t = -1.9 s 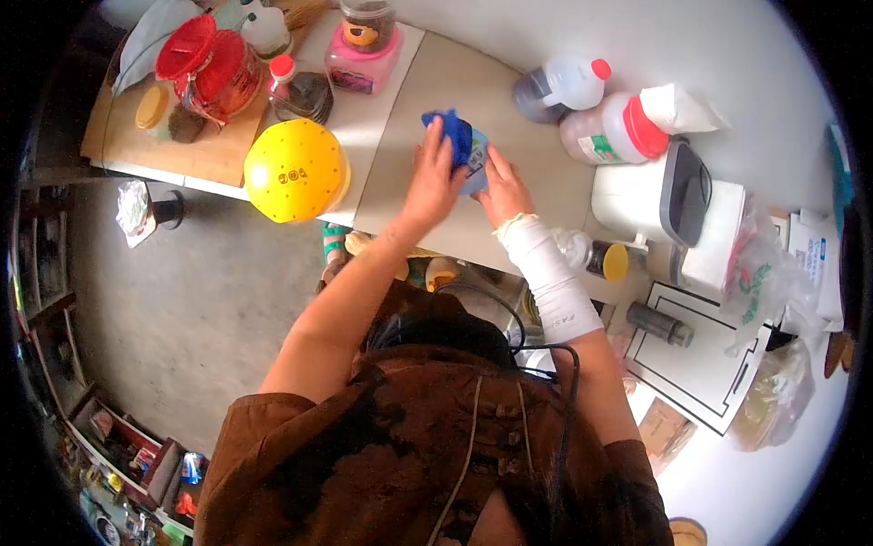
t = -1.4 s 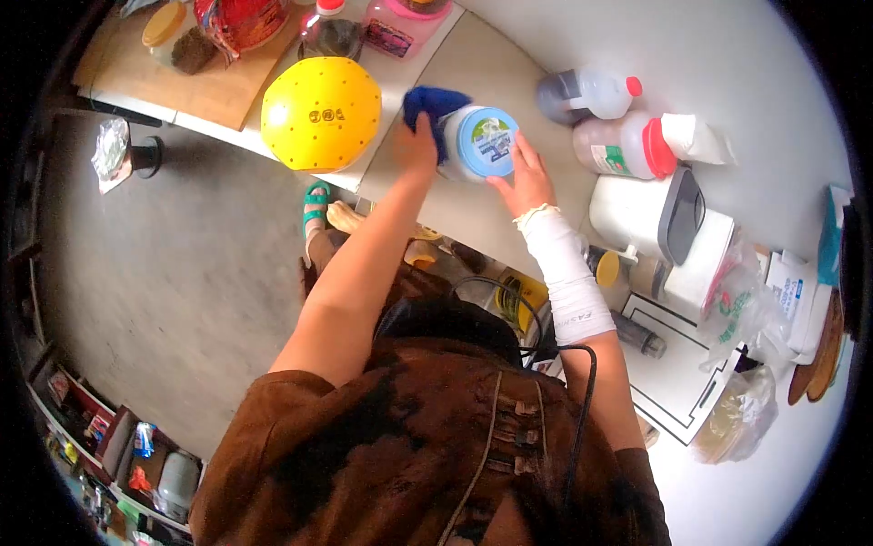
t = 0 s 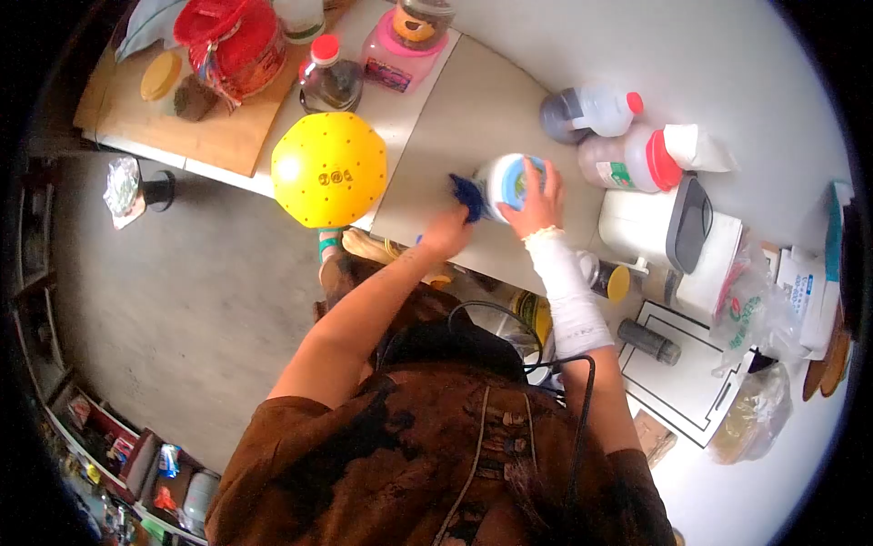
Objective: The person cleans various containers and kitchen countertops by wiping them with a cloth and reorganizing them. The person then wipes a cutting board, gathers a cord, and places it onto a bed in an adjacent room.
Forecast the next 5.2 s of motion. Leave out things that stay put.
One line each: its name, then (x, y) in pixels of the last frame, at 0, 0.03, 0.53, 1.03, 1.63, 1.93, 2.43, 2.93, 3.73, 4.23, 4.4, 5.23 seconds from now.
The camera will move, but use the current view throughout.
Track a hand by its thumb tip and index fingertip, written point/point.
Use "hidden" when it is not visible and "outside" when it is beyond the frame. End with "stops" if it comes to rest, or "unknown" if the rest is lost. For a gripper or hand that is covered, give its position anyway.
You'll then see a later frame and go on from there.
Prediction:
blue cloth: (468, 197) (476, 204) (453, 104) (486, 127) (482, 95) (478, 89) (475, 91) (475, 91) (482, 87) (439, 220) (488, 248) (523, 226)
white jar with light blue lid: (510, 187) (517, 188) (574, 173) (590, 163) (602, 166) (599, 166) (596, 166) (595, 165) (597, 165) (595, 179) (594, 173) (619, 104)
left hand: (466, 219)/(461, 213) (472, 224)/(467, 218) (466, 120)/(453, 99) (484, 136)/(487, 113) (483, 91)/(478, 69) (478, 86)/(473, 63) (473, 87)/(473, 65) (473, 85)/(476, 64) (485, 93)/(493, 67) (449, 230)/(469, 211) (489, 243)/(487, 216) (541, 228)/(532, 218)
right hand: (503, 201)/(533, 158) (509, 204)/(537, 162) (536, 222)/(557, 180) (539, 222)/(558, 182) (540, 224)/(561, 182) (540, 226)/(561, 183) (537, 226)/(560, 184) (536, 225)/(559, 182) (537, 225)/(561, 183) (535, 228)/(586, 202) (532, 213)/(585, 190) (579, 295)/(594, 293)

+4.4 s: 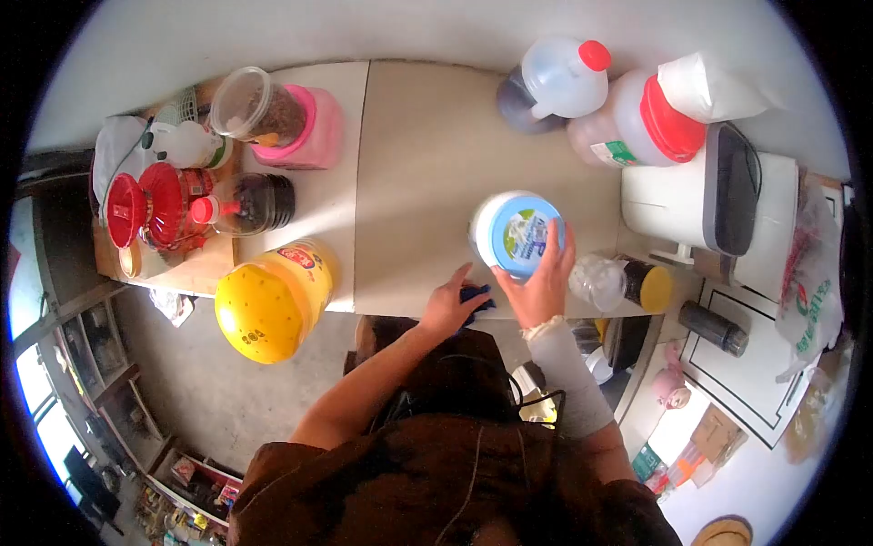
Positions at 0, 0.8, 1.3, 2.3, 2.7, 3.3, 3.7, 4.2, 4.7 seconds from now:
blue cloth: (473, 299) (516, 255) (509, 235) (480, 161) (425, 106) (449, 143) (434, 297) (200, 339) (168, 189)
white jar with light blue lid: (517, 233) (521, 101) (521, 101) (521, 101) (521, 101) (480, 92) (461, 84) stops
clear glass jar with white contents: (597, 280) (597, 280) (569, 247) (494, 90) (443, 28) (477, 38) stops
small dark jar with yellow lid: (647, 285) (647, 285) (647, 285) (641, 275) (643, 276) (603, 273) (537, 260) (511, 296) (511, 296)
clear plastic jar of brown spice: (258, 108) (258, 108) (258, 108) (258, 108) (258, 108) (258, 108) (258, 108) (258, 108) (406, 203)
left hand: (474, 293)/(466, 263) (537, 253)/(529, 239) (561, 287)/(559, 218) (511, 134)/(437, 59) (462, 70)/(375, 20) (466, 107)/(422, 65) (445, 261)/(431, 240) (160, 306)/(173, 283) (133, 153)/(148, 136)
right hand: (497, 262)/(559, 213) (603, 317)/(625, 307) (578, 286)/(583, 267) (630, 277)/(670, 267) (630, 276)/(673, 268) (589, 281)/(636, 252) (526, 265)/(568, 219) (251, 140)/(255, 54) (387, 204)/(431, 152)

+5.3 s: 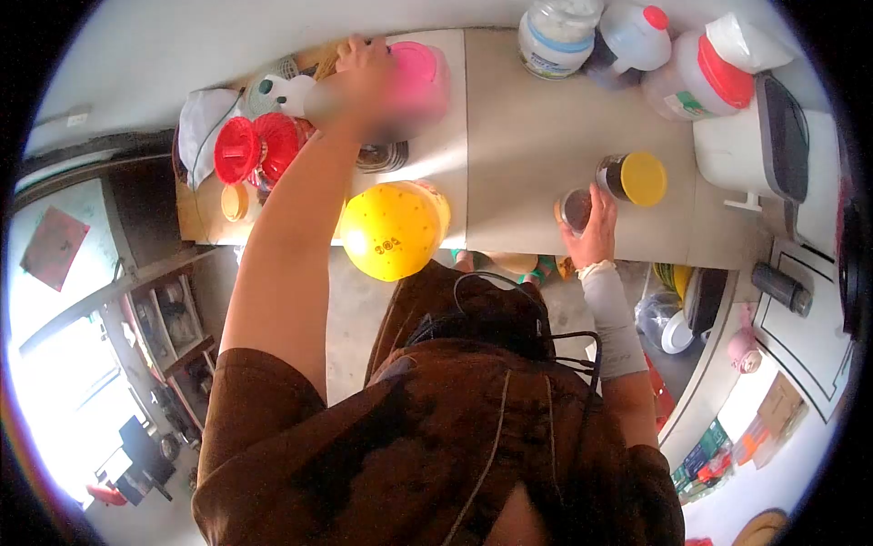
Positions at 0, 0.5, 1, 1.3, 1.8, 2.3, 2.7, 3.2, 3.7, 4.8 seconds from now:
blue cloth: (316, 191) (317, 254) (384, 283) (423, 264) (539, 178) (542, 107) (532, 107) (529, 95) (522, 65) (512, 142)
yellow jug topped with a yellow bowl: (394, 229) (394, 229) (395, 226) (428, 201) (575, 115) (572, 109) (591, 123) (567, 121) (569, 118) (559, 123)
left hand: (395, 56)/(376, 42) (278, 208)/(283, 203) (405, 260)/(375, 208) (436, 242)/(398, 184) (552, 163)/(521, 97) (626, 117)/(606, 74) (592, 60)/(565, 57) (516, 48)/(509, 61) (531, 66)/(517, 62) (530, 164)/(517, 137)
right hand: (566, 219)/(593, 181) (569, 222)/(590, 183) (446, 220)/(454, 187) (471, 180)/(463, 158) (620, 102)/(614, 93) (621, 113)/(620, 83) (590, 128)/(617, 79) (590, 141)/(601, 81) (593, 139)/(603, 80) (586, 135)/(604, 85)

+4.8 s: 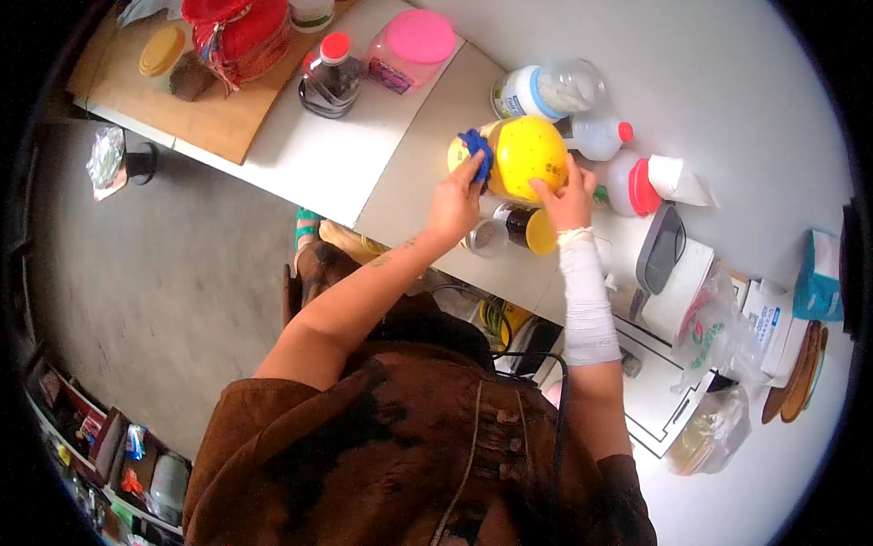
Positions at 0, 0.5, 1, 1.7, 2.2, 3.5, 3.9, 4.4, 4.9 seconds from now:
blue cloth: (476, 153) (496, 159) (458, 102) (524, 168) (453, 200) (461, 200) (535, 189) (492, 189) (471, 225)
small dark jar with yellow lid: (528, 227) (528, 227) (528, 227) (528, 227) (528, 227) (528, 227) (528, 227) (528, 227) (539, 211)
yellow jug topped with a yellow bowl: (516, 160) (502, 142) (499, 139) (499, 137) (499, 137) (506, 147) (582, 140) stops
translucent jug with red cap: (597, 135) (597, 135) (597, 135) (597, 135) (595, 138) (549, 90) stops
left hand: (479, 178)/(484, 152) (484, 179)/(517, 156) (457, 120)/(454, 104) (507, 198)/(539, 176) (458, 157)/(449, 149) (487, 186)/(467, 164) (562, 171)/(543, 128) (501, 166)/(502, 158) (475, 276)/(489, 212)
right hand: (534, 180)/(569, 154) (523, 178)/(545, 137) (513, 172)/(542, 136) (539, 182)/(546, 163) (568, 143)/(566, 140) (555, 153)/(560, 138) (553, 260)/(557, 250) (530, 261)/(548, 247) (530, 222)/(572, 200)

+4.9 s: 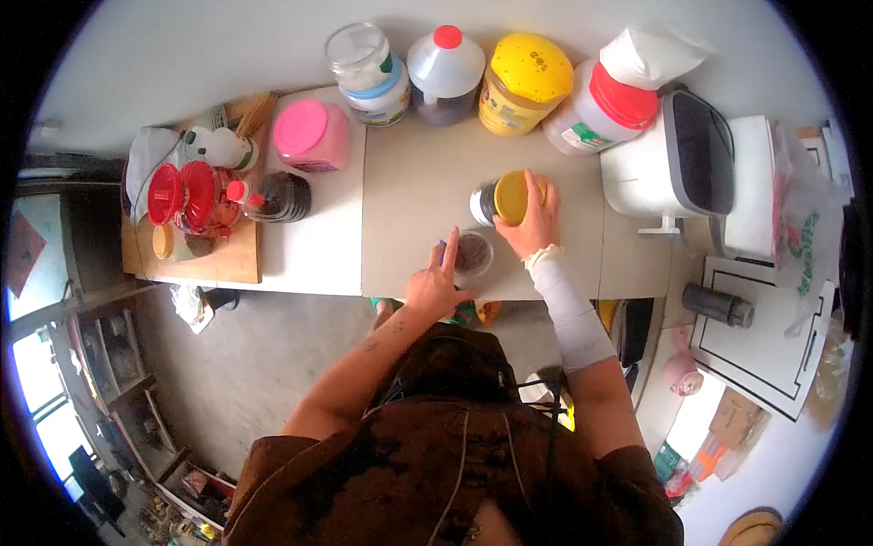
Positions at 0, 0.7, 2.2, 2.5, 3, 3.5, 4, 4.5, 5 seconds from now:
blue cloth: (441, 251) (428, 274) (271, 231) (283, 255) (279, 271) (263, 276) (210, 247) (474, 296) (468, 305)
small dark jar with yellow lid: (505, 199) (475, 148) (515, 230) (524, 230) stops
clear plastic jar of brown spice: (469, 253) (433, 230) (443, 224) stops
dark sauce bottle with red cap: (273, 197) (273, 197) (273, 195) (285, 215) (282, 229) stops
pink lidded container: (311, 135) (311, 135) (311, 135) (311, 135) (311, 142) (352, 213) stops
left hand: (472, 297)/(451, 229) (440, 251)/(409, 207) (250, 208)/(243, 183) (275, 230)/(269, 230) (274, 248)/(267, 246) (246, 259)/(240, 247) (189, 221)/(192, 204) (176, 215)/(182, 204) (172, 196)/(189, 189)
right hand: (502, 215)/(530, 166) (465, 157)/(489, 117) (492, 246)/(504, 209) (338, 199)/(328, 158) (288, 160)/(291, 106) (338, 239)/(329, 179) (306, 281)/(329, 208) (498, 296)/(499, 258) (486, 306)/(488, 268)

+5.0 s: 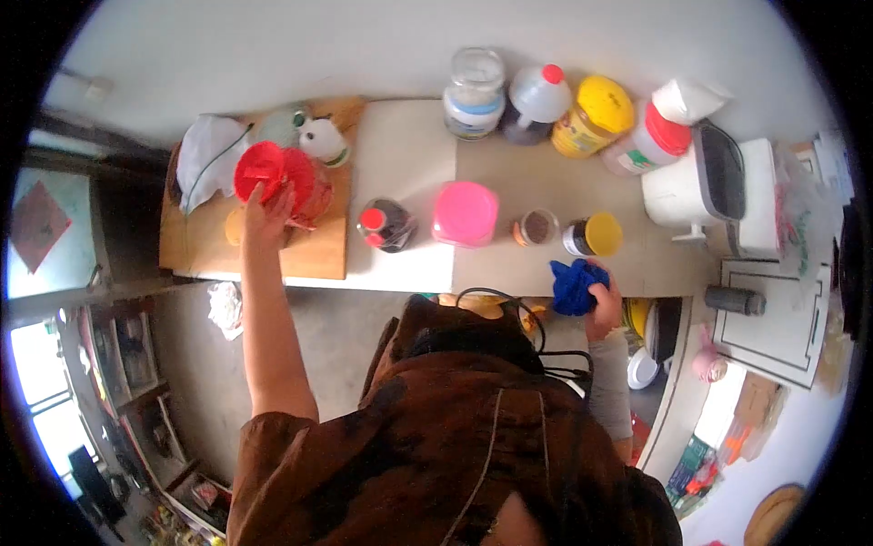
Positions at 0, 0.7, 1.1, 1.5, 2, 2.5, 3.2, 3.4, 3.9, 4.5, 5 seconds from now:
blue cloth: (577, 287) (570, 283) (609, 282) (695, 286) (686, 279) (708, 261) (680, 262) (688, 276) (672, 249) (694, 258) (681, 263)
large jar with red ruffled lid: (284, 182) (250, 167) (343, 125) (677, 207) (658, 253) (659, 254) (660, 252) (659, 251) (647, 252) (659, 257) (658, 251)
left hand: (262, 178)/(276, 176) (225, 179)/(231, 167) (283, 168)/(295, 142) (672, 203)/(672, 197) (661, 251)/(658, 246) (666, 250)/(665, 249) (663, 245)/(653, 238) (664, 243)/(651, 238) (653, 247)/(644, 242) (666, 256)/(659, 246) (666, 264)/(654, 246)
right hand: (594, 285)/(590, 257) (588, 282)/(582, 252) (624, 287)/(627, 264) (704, 291)/(710, 278) (684, 274)/(692, 262) (702, 270)/(710, 254) (685, 270)/(682, 257) (697, 282)/(695, 269) (683, 250)/(677, 242) (703, 252)/(702, 240) (678, 268)/(676, 256)

